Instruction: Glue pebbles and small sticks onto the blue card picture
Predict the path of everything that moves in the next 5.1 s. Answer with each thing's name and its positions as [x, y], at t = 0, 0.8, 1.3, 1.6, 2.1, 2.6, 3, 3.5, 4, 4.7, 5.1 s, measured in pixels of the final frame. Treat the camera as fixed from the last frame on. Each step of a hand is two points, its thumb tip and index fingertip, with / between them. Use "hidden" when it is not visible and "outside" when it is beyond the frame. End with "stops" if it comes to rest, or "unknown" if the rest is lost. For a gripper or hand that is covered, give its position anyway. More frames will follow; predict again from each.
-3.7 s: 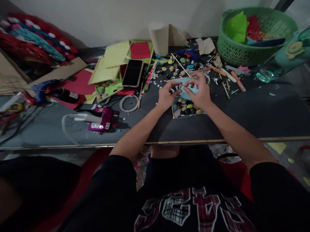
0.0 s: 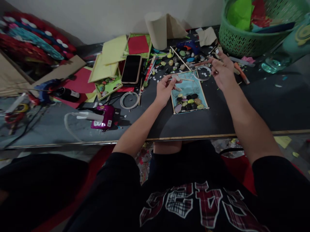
small grey pebble: [173, 78] [174, 77] [174, 77] [174, 77] [174, 78] [174, 78] [174, 78] [177, 79] [179, 80] stops
left hand: [175, 78]/[179, 76] [176, 79]/[178, 76] [176, 79]/[177, 76] [176, 78]/[177, 77] [176, 78]/[178, 77] [175, 78]/[178, 77] [175, 78]/[178, 77] [180, 81]/[179, 76] stops
right hand: [211, 60]/[214, 53] [210, 63]/[219, 53] [207, 66]/[228, 49] [208, 66]/[227, 47] [211, 61]/[219, 49] [217, 55]/[228, 54] [212, 60]/[223, 50] [186, 80]/[182, 81] [184, 82]/[180, 81] [181, 84]/[179, 82] [182, 84]/[180, 80]

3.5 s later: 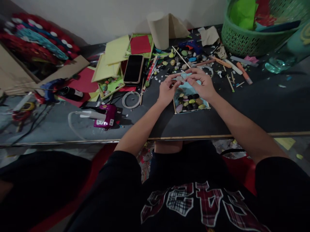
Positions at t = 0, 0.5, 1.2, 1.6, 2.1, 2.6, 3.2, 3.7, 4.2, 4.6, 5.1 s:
small grey pebble: [178, 79] [181, 80] [181, 81] [180, 81] [182, 87] [184, 83] [183, 81] [186, 79] [187, 81] [186, 82] [185, 85]
left hand: [181, 81]/[181, 76] [183, 83]/[182, 78] [182, 83]/[181, 79] [182, 83]/[180, 80] [185, 87]/[186, 84] [185, 85]/[187, 81] [183, 84]/[183, 77] [187, 86]/[184, 76] [188, 86]/[185, 82] [186, 86]/[183, 84] [186, 87]/[183, 85]
right hand: [188, 80]/[184, 81] [185, 82]/[181, 81] [182, 84]/[180, 82] [183, 84]/[182, 80] [184, 82]/[187, 91] [185, 83]/[189, 92] [184, 85]/[183, 79] [185, 82]/[184, 78] [186, 84]/[184, 80] [185, 86]/[183, 81] [183, 88]/[182, 82]

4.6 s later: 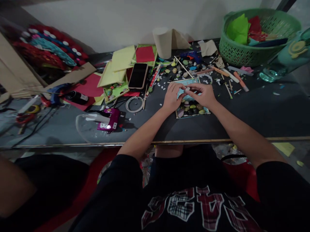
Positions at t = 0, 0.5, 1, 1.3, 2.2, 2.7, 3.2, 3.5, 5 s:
small grey pebble: [187, 89] [186, 91] [187, 91] [187, 90] [187, 90] [187, 87] [186, 97] [187, 97] hidden
left hand: [188, 92]/[185, 90] [187, 93]/[184, 91] [187, 93]/[184, 91] [187, 93]/[184, 93] [187, 93]/[183, 92] [183, 91]/[183, 93] [175, 91]/[182, 92] [183, 96]/[186, 96] [183, 94]/[185, 97]
right hand: [186, 92]/[185, 88] [185, 94]/[184, 89] [185, 93]/[184, 90] [185, 94]/[184, 89] [187, 94]/[183, 89] [186, 89]/[183, 86] [185, 101]/[185, 98] [187, 97]/[187, 99] unknown

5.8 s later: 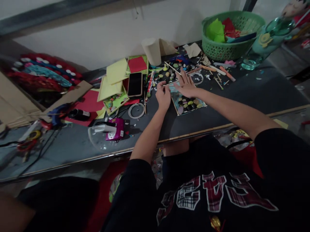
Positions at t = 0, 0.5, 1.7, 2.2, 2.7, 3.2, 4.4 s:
left hand: [166, 82]/[167, 81] [178, 93]/[179, 93] [178, 91]/[179, 90] [169, 86]/[171, 85] unknown
right hand: [174, 84]/[176, 71] [178, 90]/[183, 75] [184, 82]/[186, 78] [195, 82]/[193, 79] [194, 84]/[192, 83] stops

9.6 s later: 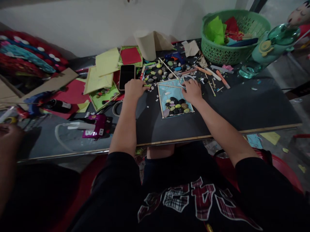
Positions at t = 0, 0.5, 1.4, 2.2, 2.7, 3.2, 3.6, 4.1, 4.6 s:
green pebble: [147, 86] [152, 88] [163, 91] [160, 88] hidden hidden hidden hidden hidden
left hand: [149, 88]/[146, 86] [166, 89]/[167, 88] [169, 90]/[168, 90] [164, 86]/[166, 86] [169, 92]/[168, 90] [169, 90]/[169, 86] [165, 89]/[167, 85] [158, 84]/[165, 84] [171, 90]/[169, 95]
right hand: [183, 89]/[182, 86] [168, 87]/[165, 83] [169, 90]/[164, 88] [170, 86]/[167, 86] [169, 91]/[167, 86] [169, 90]/[168, 85] [170, 89]/[170, 83] [183, 80]/[182, 76] [168, 95]/[166, 93]

